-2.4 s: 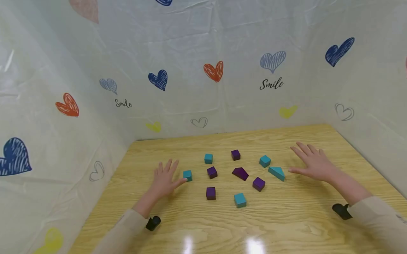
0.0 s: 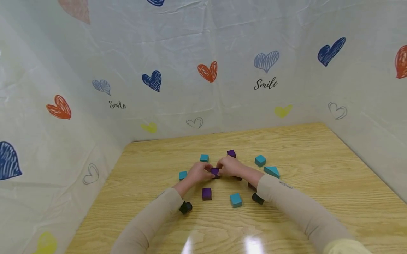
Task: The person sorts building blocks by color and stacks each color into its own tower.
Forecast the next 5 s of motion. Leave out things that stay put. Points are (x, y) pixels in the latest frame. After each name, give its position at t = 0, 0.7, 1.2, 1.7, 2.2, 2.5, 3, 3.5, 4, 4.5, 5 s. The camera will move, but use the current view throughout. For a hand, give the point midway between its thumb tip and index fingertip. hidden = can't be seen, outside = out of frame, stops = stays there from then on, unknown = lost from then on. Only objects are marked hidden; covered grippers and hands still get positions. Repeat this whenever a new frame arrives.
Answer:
purple cube: (252, 186) (252, 186) (252, 186) (252, 186) (252, 186) (252, 186) (254, 183) (250, 183) (239, 182) (231, 179) (228, 177)
right hand: (216, 174) (219, 176) (219, 178) (218, 178) (236, 167) (249, 176) (253, 185) (249, 184) (238, 183) (229, 181) (226, 179)

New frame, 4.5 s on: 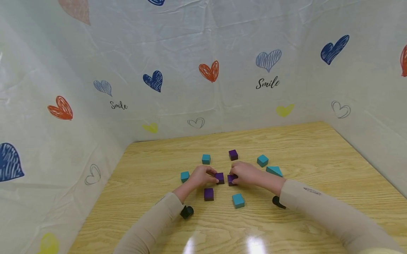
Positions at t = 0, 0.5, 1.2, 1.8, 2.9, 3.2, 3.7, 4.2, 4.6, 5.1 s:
right hand: (231, 181) (228, 179) (227, 178) (226, 178) (227, 161) (231, 154) (232, 154) (232, 154) (232, 155) (229, 158)

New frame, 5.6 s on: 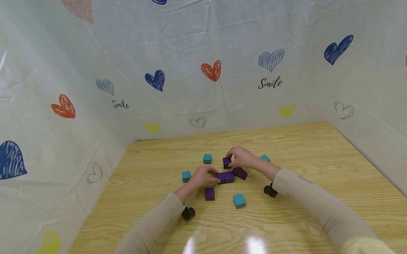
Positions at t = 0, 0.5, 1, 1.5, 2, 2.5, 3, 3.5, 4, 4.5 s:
purple cube: (227, 162) (223, 167) (221, 172) stops
right hand: (226, 164) (222, 169) (219, 174) (219, 175) (219, 174) (220, 175) (220, 175) (219, 174) (211, 195) (211, 201)

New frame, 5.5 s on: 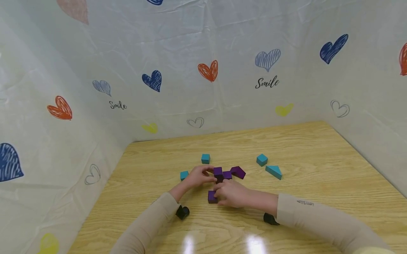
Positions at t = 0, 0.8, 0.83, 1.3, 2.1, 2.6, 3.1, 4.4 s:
purple cube: (212, 197) (214, 197) (215, 197) (221, 191) (229, 173) stops
right hand: (214, 203) (214, 200) (215, 200) (221, 194) (230, 175) (227, 172) (227, 172) (230, 162)

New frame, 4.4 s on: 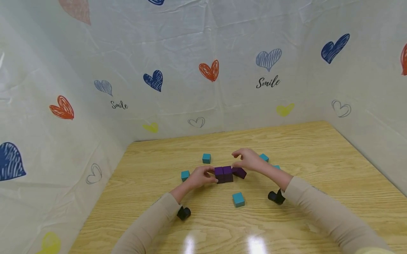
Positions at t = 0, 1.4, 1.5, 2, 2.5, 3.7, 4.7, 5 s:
purple triangular block: (240, 172) (238, 170) (238, 170) (236, 165) (232, 160) (222, 168) stops
right hand: (231, 162) (238, 173) (238, 173) (236, 164) (231, 161) (221, 169) stops

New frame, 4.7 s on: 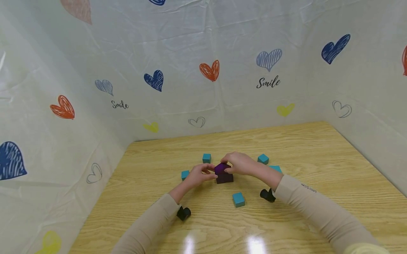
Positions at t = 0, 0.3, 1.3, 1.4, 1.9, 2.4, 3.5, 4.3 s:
teal cube: (238, 200) (238, 200) (238, 200) (238, 200) (241, 196) (246, 190) (249, 186) (249, 186)
left hand: (215, 174) (215, 174) (230, 194) (233, 196) (238, 198) (243, 191) (247, 187) (247, 188)
right hand: (222, 169) (222, 169) (243, 192) (242, 196) (243, 199) (248, 193) (251, 189) (264, 156)

